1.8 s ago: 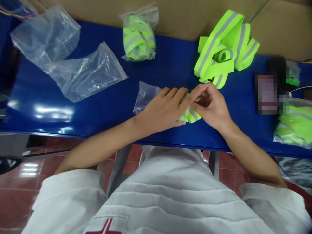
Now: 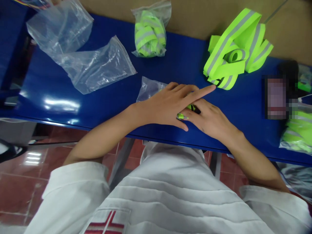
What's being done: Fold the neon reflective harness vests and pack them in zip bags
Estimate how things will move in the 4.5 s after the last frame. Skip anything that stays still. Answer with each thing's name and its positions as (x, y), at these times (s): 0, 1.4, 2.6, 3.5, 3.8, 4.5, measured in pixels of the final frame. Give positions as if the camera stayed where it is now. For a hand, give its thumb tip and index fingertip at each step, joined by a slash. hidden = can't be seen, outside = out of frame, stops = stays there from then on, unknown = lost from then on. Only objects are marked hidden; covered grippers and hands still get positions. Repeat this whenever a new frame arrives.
folded neon reflective vest: (185, 112) (183, 101) (188, 101) (186, 111) (191, 111) (191, 117)
clear zip bag with red seal: (154, 92) (164, 90) (203, 93) (192, 102) (195, 103) (194, 109)
left hand: (187, 124)/(210, 88) (190, 112)/(193, 86) (196, 98)/(198, 78) (189, 69)/(193, 79) (192, 76)/(190, 76) (197, 86)/(192, 83)
right hand: (186, 114)/(182, 107) (188, 116)/(183, 97) (214, 120)/(251, 90) (225, 92)/(224, 96) (236, 80)/(230, 86) (224, 88)/(222, 90)

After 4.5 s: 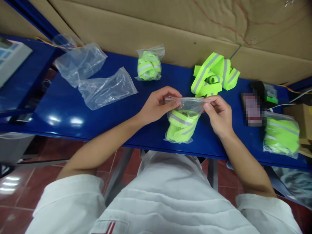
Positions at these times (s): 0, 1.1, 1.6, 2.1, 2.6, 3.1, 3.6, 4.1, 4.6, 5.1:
folded neon reflective vest: (182, 126) (184, 132) (183, 125) (182, 126) (182, 125) (182, 125) (183, 127) (182, 128) (184, 132) (183, 135)
clear zip bag with red seal: (184, 120) (184, 129) (183, 121) (183, 121) (183, 121) (183, 121) (184, 121) (183, 124) (185, 126) (184, 130)
left hand: (183, 103)/(181, 100) (167, 111)/(174, 112) (169, 104)/(168, 102) (179, 110)/(182, 103) (181, 106)/(180, 105) (180, 104)/(182, 102) (180, 103)/(183, 101) (182, 106)/(180, 106) (187, 111)/(183, 109) (189, 113)/(185, 110)
right hand: (204, 104)/(204, 105) (198, 106)/(198, 110) (199, 104)/(199, 106) (202, 108)/(198, 106) (200, 105)/(200, 104) (199, 105)/(201, 106) (201, 103)/(199, 105) (195, 108)/(196, 108) (194, 109)/(195, 109) (189, 112)/(190, 111)

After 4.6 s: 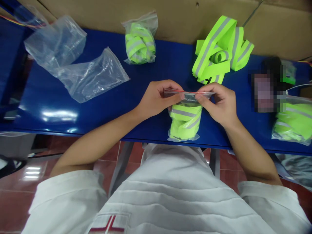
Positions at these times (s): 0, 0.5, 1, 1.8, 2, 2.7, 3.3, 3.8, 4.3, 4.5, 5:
folded neon reflective vest: (185, 122) (184, 126) (186, 120) (172, 72) (174, 57) (169, 49) (166, 44) (162, 51) (160, 45) stops
clear zip bag with red seal: (186, 116) (184, 120) (186, 115) (173, 64) (176, 55) (170, 44) (165, 37) (161, 47) (160, 42) stops
bagged neon vest: (140, 42) (140, 42) (140, 42) (140, 42) (140, 42) (140, 42) (134, 31) (127, 47) stops
empty clear zip bag: (96, 76) (96, 76) (96, 76) (96, 76) (96, 76) (96, 76) (96, 76) (96, 76) (96, 76) (89, 76) (181, 98)
left hand: (187, 98)/(184, 96) (190, 101)/(185, 98) (184, 94)/(185, 91) (161, 30)/(163, 25) (158, 17)/outside (129, 82)/(117, 50) (141, 46)/(119, 30) (151, 67)/(139, 19) (104, 76)/(80, 43) (90, 83)/(74, 60) (191, 85)/(185, 80)
right hand: (196, 96)/(197, 95) (190, 100)/(191, 99) (195, 94)/(194, 93) (196, 94)/(196, 81) (192, 98)/(190, 86) unknown

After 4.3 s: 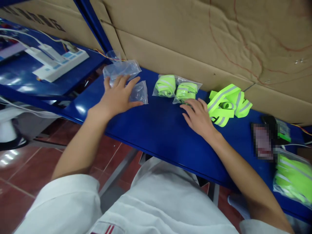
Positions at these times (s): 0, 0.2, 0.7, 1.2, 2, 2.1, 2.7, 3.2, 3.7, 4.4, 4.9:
empty clear zip bag: (131, 94) (130, 94) (192, 126) (175, 104) (136, 103) stops
neon harness vest with black buckles: (223, 105) (223, 105) (223, 105) (223, 105) (223, 105) (229, 105) (207, 112) (215, 124) (225, 127) (211, 130) (209, 134)
bagged neon vest: (293, 178) (293, 178) (293, 178) (293, 178) (293, 178) (293, 178) (292, 167) (264, 132) (174, 77) stops
left hand: (144, 98)/(139, 78) (133, 99)/(131, 85) (204, 121)/(199, 115) (180, 108)/(178, 95) (203, 130)/(211, 117) (218, 128)/(227, 117) (188, 130)/(194, 119) (200, 142)/(209, 134) (200, 147)/(210, 137) (189, 122)/(195, 117) (186, 131)/(203, 120)
right hand: (185, 112)/(180, 106) (187, 118)/(187, 108) (198, 118)/(193, 116) (211, 123)/(213, 114) (251, 110)/(245, 112) (251, 112)/(245, 113) (268, 160)/(308, 163) (245, 146)/(282, 127) (162, 73)/(176, 67) (205, 128)/(202, 120) (197, 135)/(201, 120)

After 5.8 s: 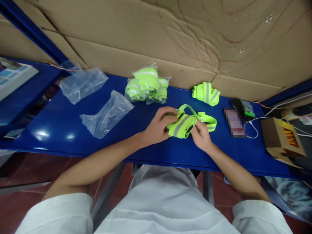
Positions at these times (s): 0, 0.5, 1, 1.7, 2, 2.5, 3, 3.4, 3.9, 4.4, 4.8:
neon harness vest with black buckles: (186, 124) (183, 126) (181, 129) (179, 123) (180, 129) (177, 129) (177, 127) (179, 130) (176, 136) (179, 142) (176, 137)
left hand: (178, 131)/(179, 121) (175, 121)/(179, 110) (175, 122)/(178, 113) (170, 121)/(171, 107) (171, 124)/(172, 109) (168, 125)/(170, 112) (170, 124)/(170, 112) (178, 132)/(178, 117) (165, 128)/(167, 131) (175, 130)/(175, 126) (168, 114)/(168, 118)
right hand: (189, 127)/(184, 121) (183, 132)/(182, 114) (182, 146)/(181, 117) (187, 125)/(182, 119) (185, 125)/(182, 118) (185, 126)/(182, 118) (185, 127)/(183, 120) (185, 130)/(186, 114) (182, 129)/(175, 121) (178, 130)/(181, 116) (179, 123)/(180, 118)

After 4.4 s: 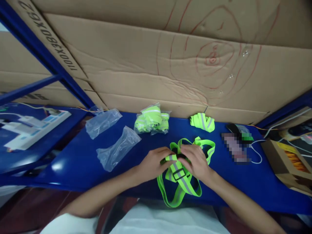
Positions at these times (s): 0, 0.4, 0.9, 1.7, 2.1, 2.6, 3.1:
neon harness vest with black buckles: (180, 173) (177, 168) (180, 172) (181, 170) (180, 172) (179, 173) (178, 171)
left hand: (175, 161)/(175, 157) (168, 148)/(169, 149) (173, 159)/(174, 149) (171, 165)/(173, 155) (171, 164)/(172, 155) (170, 163)/(171, 155) (172, 161)/(170, 150)
right hand: (179, 161)/(179, 149) (180, 153)/(180, 148) (184, 154)/(184, 151) (176, 165)/(172, 148) (175, 165)/(171, 149) (175, 166)/(172, 148) (177, 162)/(174, 145)

